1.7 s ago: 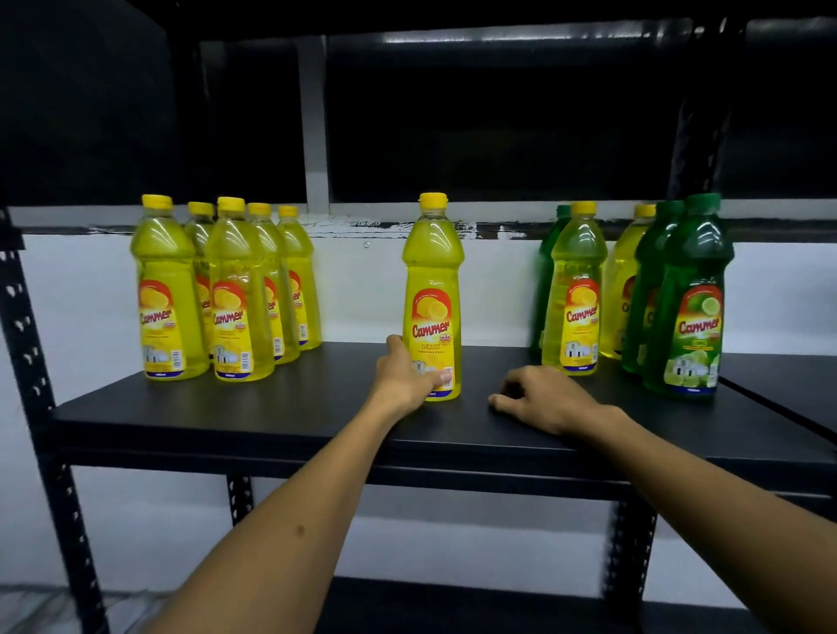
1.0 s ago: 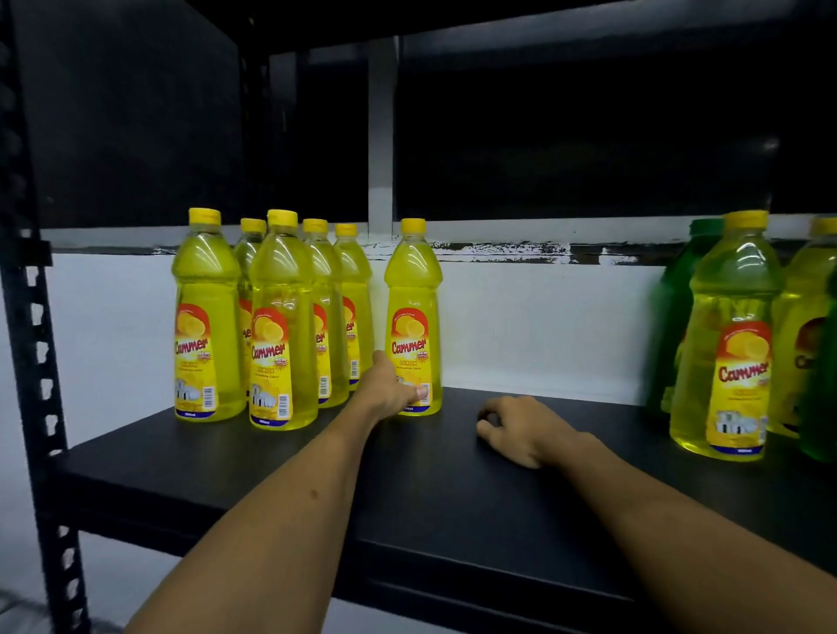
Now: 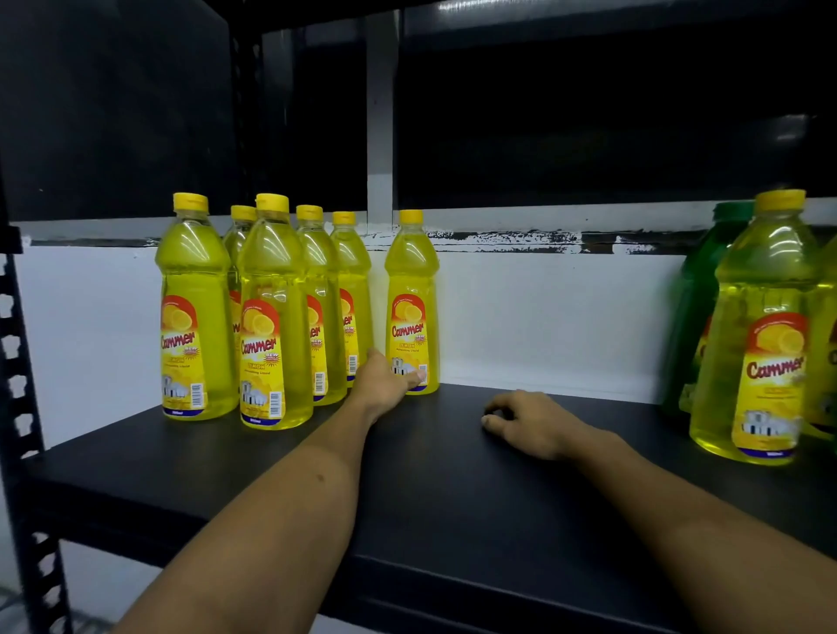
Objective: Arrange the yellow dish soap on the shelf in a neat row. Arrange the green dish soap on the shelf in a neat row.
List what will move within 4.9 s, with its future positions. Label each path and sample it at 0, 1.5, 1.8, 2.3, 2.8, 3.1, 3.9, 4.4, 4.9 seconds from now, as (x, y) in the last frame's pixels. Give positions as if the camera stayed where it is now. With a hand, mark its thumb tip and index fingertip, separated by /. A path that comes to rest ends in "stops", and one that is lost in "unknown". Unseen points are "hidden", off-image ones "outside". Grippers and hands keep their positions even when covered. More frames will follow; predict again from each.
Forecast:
yellow dish soap bottle: (758, 329) (758, 326) (668, 323) (495, 324) (433, 316) (405, 310) (389, 309) stops
left hand: (424, 373)/(393, 355) (558, 467)/(528, 451) (561, 463)/(522, 433) (539, 407)/(447, 348) (465, 379)/(399, 352) (434, 369)/(375, 342) (414, 364)/(359, 339) (419, 383)/(359, 354) (418, 429)/(407, 432)
right hand: (484, 416)/(484, 412) (697, 400)/(784, 377) (648, 437)/(679, 376) (552, 459)/(566, 395) (510, 428)/(518, 435) (511, 430)/(517, 434) (512, 429)/(517, 436) (512, 431)/(518, 436) (550, 453)/(554, 463)

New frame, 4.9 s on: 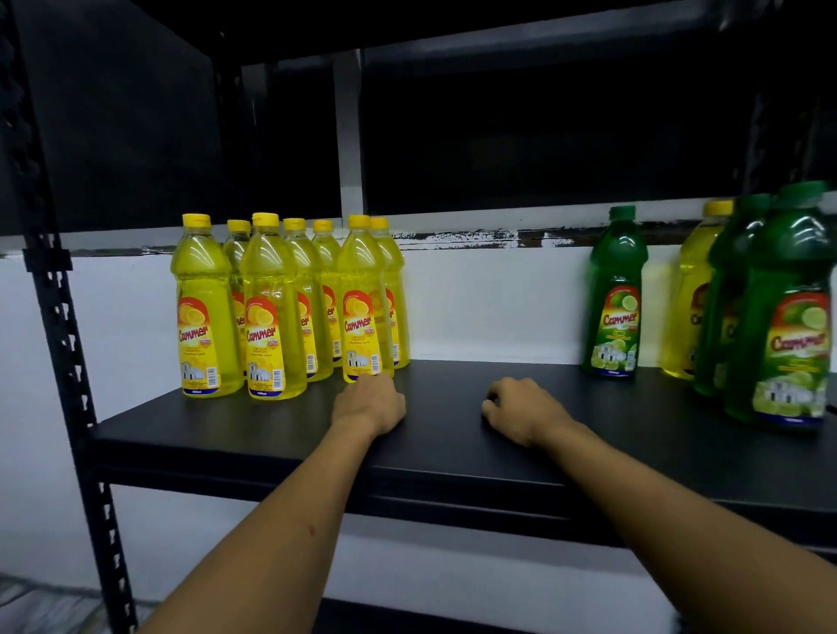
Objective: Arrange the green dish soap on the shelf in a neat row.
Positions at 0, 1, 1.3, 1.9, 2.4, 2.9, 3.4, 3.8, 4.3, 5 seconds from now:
yellow dish soap bottle: (694, 290) (694, 290) (694, 290) (694, 290) (694, 290) (694, 290) (694, 290) (694, 290) (707, 291) (783, 313)
green dish soap bottle: (787, 307) (787, 307) (774, 308) (630, 299) (623, 298) stops
green dish soap bottle: (730, 298) (730, 298) (730, 298) (730, 298) (741, 298) (704, 306) (658, 308) stops
left hand: (390, 391)/(383, 395) (564, 411)/(546, 414) (566, 401)/(543, 404) (566, 398)/(543, 405) (566, 398)/(544, 401) (567, 399)/(543, 393) (566, 398)/(542, 397) (566, 398)/(544, 391) (567, 397)/(549, 385) (564, 403)/(548, 399)
right hand: (486, 399)/(491, 408) (763, 380)/outside (725, 393)/(793, 373) (601, 368)/(660, 344) (686, 356)/(777, 325) (648, 381)/(733, 354) (610, 377)/(689, 353) (709, 339)/(758, 334) (668, 339)/(712, 329) (727, 379)/(792, 364)

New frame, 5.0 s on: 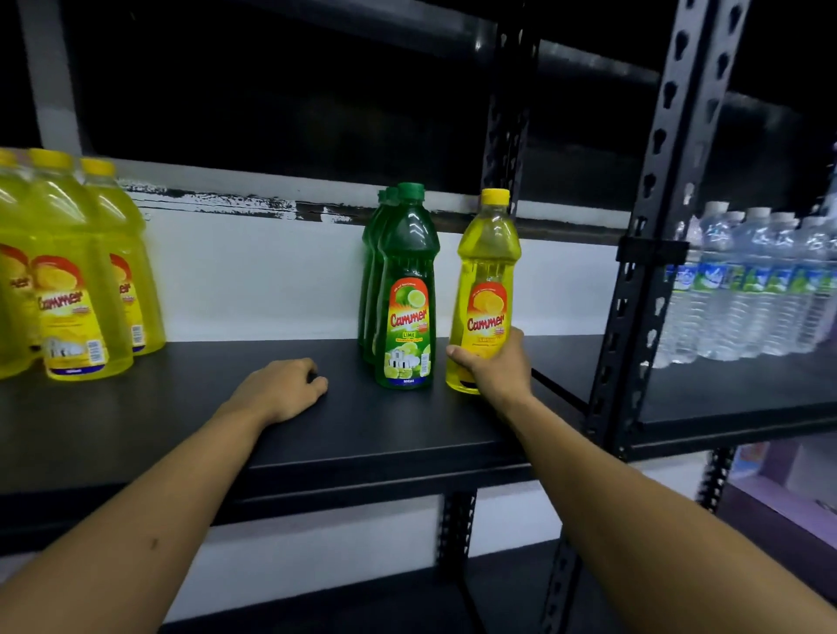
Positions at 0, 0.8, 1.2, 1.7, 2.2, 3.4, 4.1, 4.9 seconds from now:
yellow dish soap bottle: (485, 293) (235, 289) (82, 280) (70, 279) (14, 279) stops
green dish soap bottle: (407, 288) (407, 288) (407, 288) (407, 288) (407, 288) (407, 288) (405, 285) (278, 288)
left hand: (325, 377)/(315, 374) (115, 410)/(109, 416) outside (120, 347)/(29, 338) (68, 350)/outside (181, 406)/(167, 412) (226, 390)/(197, 399) (219, 347)/(197, 325)
right hand: (449, 346)/(491, 332) (191, 369)/(274, 346) (91, 409)/(145, 394) (181, 382)/(218, 382) (190, 382)/(217, 380) (315, 357)/(331, 353) (368, 350)/(417, 334) (320, 397)/(334, 391)

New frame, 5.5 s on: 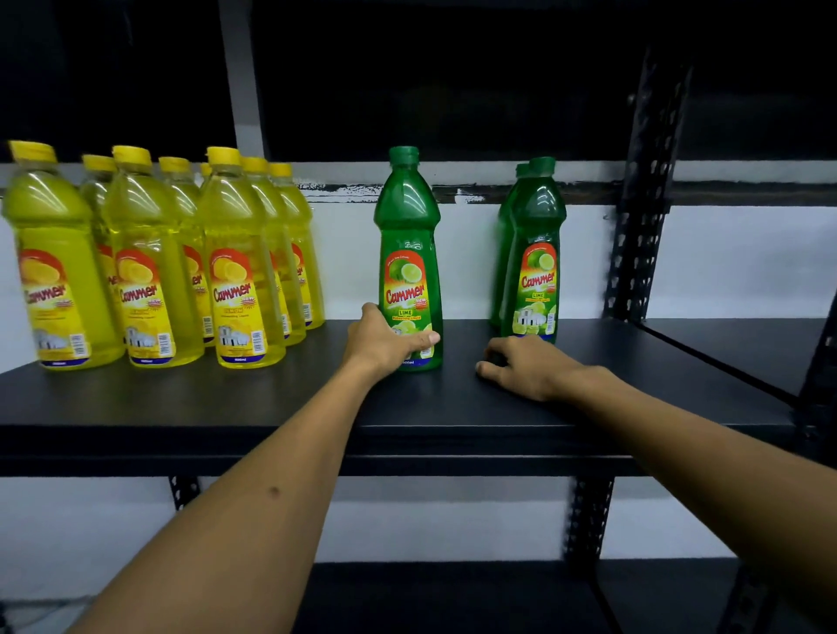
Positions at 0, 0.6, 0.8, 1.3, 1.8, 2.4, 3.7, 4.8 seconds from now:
green dish soap bottle: (534, 255) (534, 255) (534, 255) (534, 255) (534, 255) (521, 254) (357, 257) (349, 252)
green dish soap bottle: (409, 259) (368, 252) (363, 249) (361, 247) (361, 248) (361, 248) hidden hidden
left hand: (439, 334)/(396, 317) (392, 309)/(354, 298) (385, 303)/(351, 295) (383, 298)/(351, 296) (373, 332)/(359, 328) (379, 332)/(363, 331) (373, 305)/(334, 284) (418, 310)/(411, 290)
right hand: (475, 366)/(487, 368) (422, 344)/(419, 333) (421, 341)/(417, 329) (420, 341)/(420, 329) (513, 275)/(539, 252) (486, 305)/(538, 283) (429, 348)/(442, 340) (481, 320)/(494, 312)

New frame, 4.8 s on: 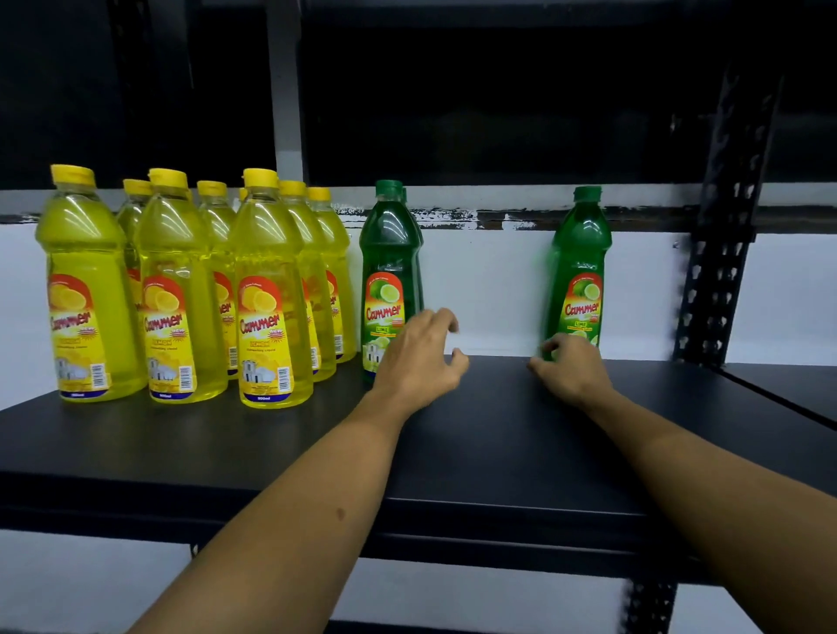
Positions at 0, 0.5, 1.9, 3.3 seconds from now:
green dish soap bottle: (578, 275) (579, 279) (428, 292) (374, 295)
left hand: (460, 348)/(452, 325) (485, 395)/(465, 384) (458, 349)/(409, 317) (391, 369)/(328, 347)
right hand: (530, 359)/(544, 351) (546, 347)/(596, 323) (481, 390)/(482, 385) (506, 403)/(505, 407)

